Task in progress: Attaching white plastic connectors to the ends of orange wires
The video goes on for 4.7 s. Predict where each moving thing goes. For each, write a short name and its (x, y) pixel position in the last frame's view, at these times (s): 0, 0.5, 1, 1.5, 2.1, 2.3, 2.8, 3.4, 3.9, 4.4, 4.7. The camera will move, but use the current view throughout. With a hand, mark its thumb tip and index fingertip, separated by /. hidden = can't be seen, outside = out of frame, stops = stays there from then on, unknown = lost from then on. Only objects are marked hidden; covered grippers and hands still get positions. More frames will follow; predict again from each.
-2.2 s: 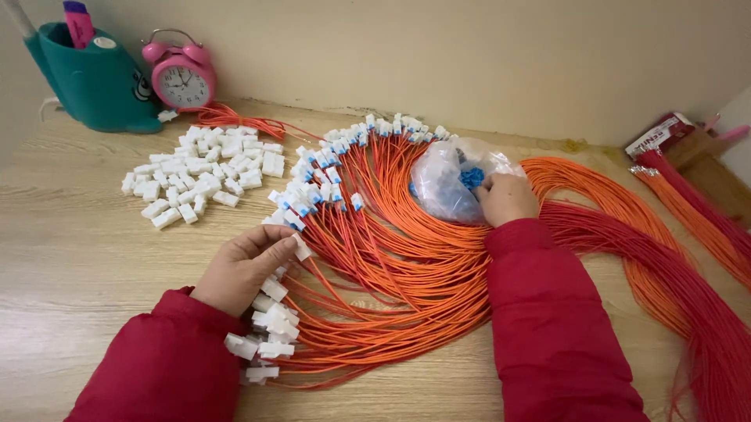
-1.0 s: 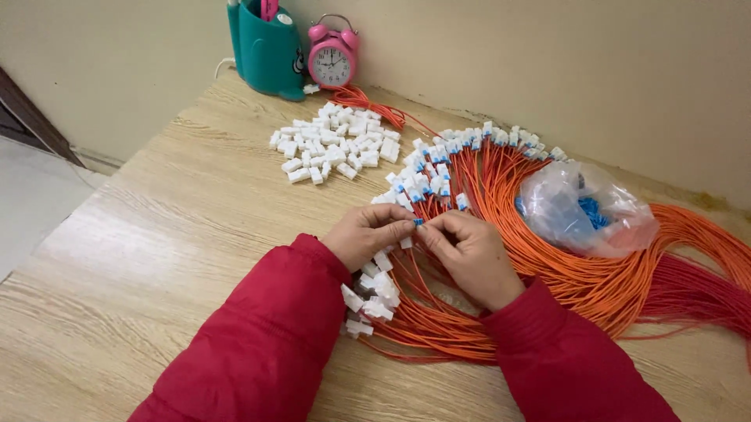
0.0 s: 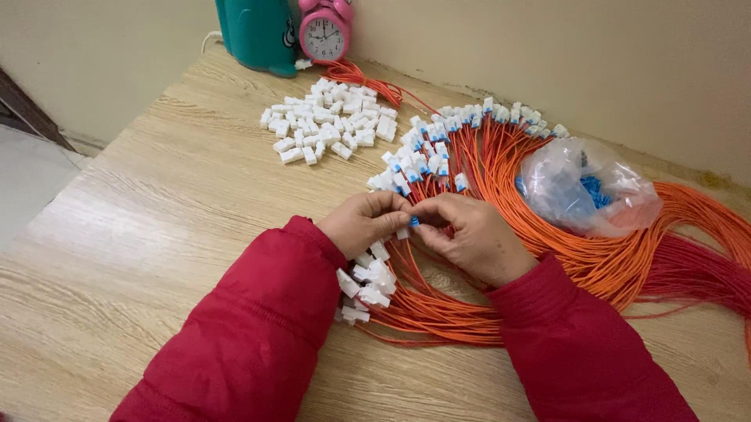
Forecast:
white connector with orange wires: hidden (399, 212) (401, 208) (402, 210) (403, 210) (404, 210) (403, 210) (428, 183) (465, 184) stops
white connector with orange wires: (402, 232) (402, 232) (402, 232) (402, 232) (402, 232) (402, 232) (402, 232) (402, 232) (392, 201) (407, 198) (408, 198)
small blue clip: (414, 220) (406, 226) (410, 218) (411, 216) (409, 214) (410, 215) (410, 214) (436, 185) (451, 189) (464, 192) (464, 192)
left hand: (410, 218)/(412, 215) (404, 196)/(402, 197) (403, 189)/(401, 195) (401, 191)/(397, 196) (404, 194)/(400, 197) (402, 194)/(398, 196) (400, 196)/(399, 196) (401, 191)/(407, 184) (396, 213)/(405, 185) (385, 205)/(394, 188) (386, 205)/(395, 188)
right hand: (420, 224)/(410, 213) (409, 236)/(411, 222) (410, 231)/(413, 218) (410, 227)/(414, 213) (407, 220)/(410, 208) (406, 220)/(413, 208) (410, 219)/(409, 208) (439, 191)/(444, 185) (434, 215)/(436, 202) (533, 169)/(528, 162) (596, 197)/(599, 190)

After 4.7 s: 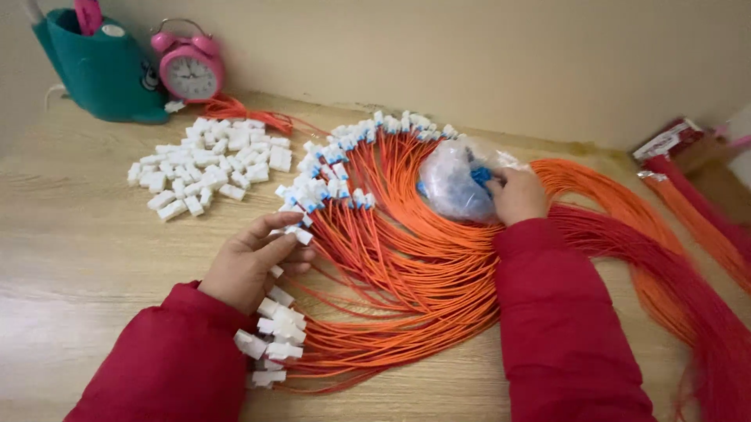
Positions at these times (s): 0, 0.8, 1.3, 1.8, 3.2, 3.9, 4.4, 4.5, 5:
white connector with orange wires: (299, 234) (303, 234) (307, 233) (313, 234) (313, 237) (317, 220) (306, 219) stops
white connector with orange wires: (276, 271) (276, 271) (276, 271) (276, 271) (276, 271) (284, 248) (290, 233) stops
small blue clip: hidden (470, 148) (322, 247) (325, 242) (322, 239) (329, 223) (312, 224) stops
left hand: (292, 239)/(299, 219) (298, 236)/(304, 218) (303, 232)/(309, 215) (306, 234)/(311, 217) (311, 238)/(316, 221) (304, 228)/(303, 206) (300, 233)/(304, 223) (300, 231)/(304, 217) (290, 231)/(302, 215)
right hand: (491, 185)/(493, 178) (475, 151)/(473, 143) (324, 257)/(321, 242) (326, 246)/(324, 234) (315, 243)/(317, 235) (324, 265)/(326, 258) (417, 176)/(415, 172) (473, 168)/(470, 162) (484, 191)/(491, 186)

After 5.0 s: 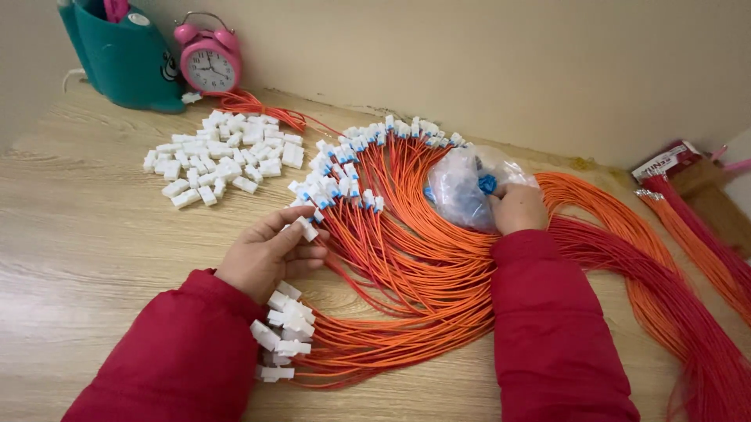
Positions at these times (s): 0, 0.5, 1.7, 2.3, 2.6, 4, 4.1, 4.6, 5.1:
left hand: (302, 225)/(314, 211) (302, 227)/(315, 212) (316, 224)/(324, 219) (317, 224)/(327, 221) (317, 225)/(327, 222) (312, 220)/(324, 218) (311, 220)/(325, 218) (313, 221)/(325, 217) (312, 222)/(322, 213)
right hand: (490, 199)/(497, 195) (498, 183)/(502, 183) (336, 246)/(328, 238) (331, 247)/(326, 239) (331, 248)/(326, 237) (329, 241)/(324, 237) (330, 240)/(324, 237) (327, 244)/(326, 237) (333, 245)/(337, 235)

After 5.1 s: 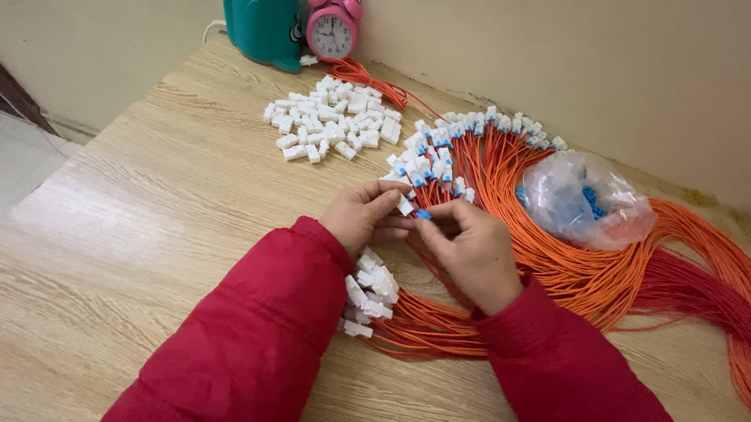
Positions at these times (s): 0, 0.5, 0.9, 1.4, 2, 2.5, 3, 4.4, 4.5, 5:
left hand: (399, 195)/(408, 189) (405, 195)/(409, 190) (406, 202)/(408, 194) (406, 205)/(411, 186) (405, 207)/(406, 189) (409, 211)/(409, 193) (409, 209)/(410, 192) (409, 206)/(409, 188) (407, 203)/(405, 184) (404, 190)/(406, 184)
right hand: (421, 221)/(426, 212) (415, 229)/(417, 220) (427, 219)/(426, 210) (432, 213)/(430, 197) (425, 225)/(421, 208) (423, 218)/(423, 205) (418, 217)/(420, 206) (418, 219)/(419, 210) (413, 235)/(411, 226) (406, 287)/(405, 286)

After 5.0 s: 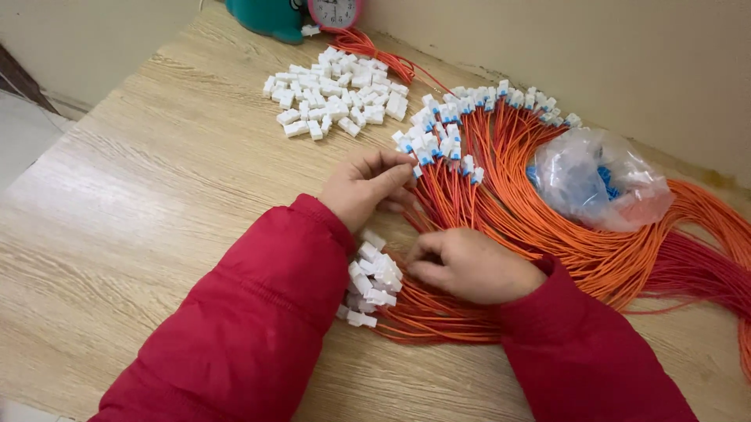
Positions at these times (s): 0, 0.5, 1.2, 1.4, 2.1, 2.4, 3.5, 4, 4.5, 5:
white connector with orange wires: (373, 239) (411, 190) (402, 190) (402, 190) (402, 190) (402, 190) (413, 191) (416, 193) (418, 195) (421, 196)
left hand: (411, 168)/(413, 163) (409, 174)/(426, 169) (397, 181)/(407, 175) (394, 182)/(405, 176) (397, 182)/(408, 177) (398, 182)/(408, 177) (410, 185)/(419, 173) (413, 185)/(418, 177) (415, 188)/(419, 179) (419, 191)/(422, 182)
right hand: (412, 269)/(411, 268) (439, 223)/(431, 222) (604, 202)/(603, 198) (601, 195)/(603, 192) (598, 197)/(600, 199) (609, 179)/(609, 180) (444, 203)/(432, 188) (429, 208)/(425, 190) (430, 206)/(432, 196) (428, 202)/(430, 190)

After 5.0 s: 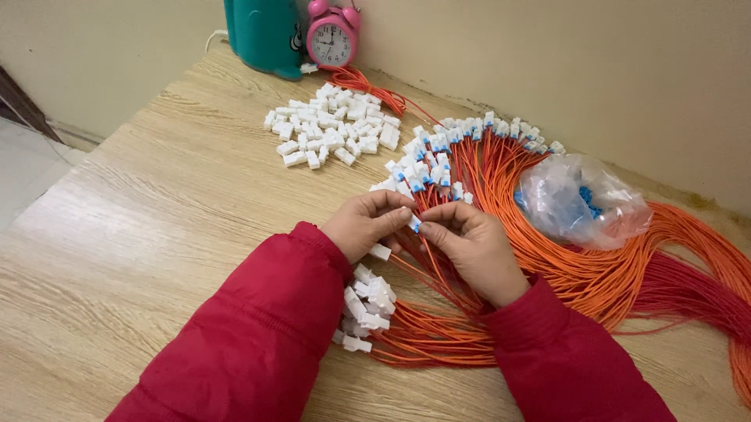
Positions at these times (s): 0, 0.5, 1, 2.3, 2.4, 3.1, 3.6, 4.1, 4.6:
white connector with orange wires: (413, 222) (405, 225) (392, 229) hidden hidden hidden hidden hidden hidden
white connector with orange wires: (380, 251) (380, 251) (380, 251) (399, 225) (398, 225) (405, 223) (408, 225) stops
small blue clip: (418, 229) (407, 230) (396, 238) hidden hidden hidden hidden hidden hidden
left hand: (411, 217)/(414, 208) (400, 217)/(404, 207) (394, 207)/(385, 208) (393, 228)/(399, 214) (393, 228)/(397, 215) (403, 213)/(405, 207) stops
right hand: (419, 227)/(421, 215) (444, 205)/(444, 196) (584, 213)/(587, 210) (609, 201)/(612, 191) (605, 193)/(613, 186) (418, 242)/(418, 235) (417, 239)/(416, 229) (415, 242)/(420, 231) (418, 239)/(420, 211)

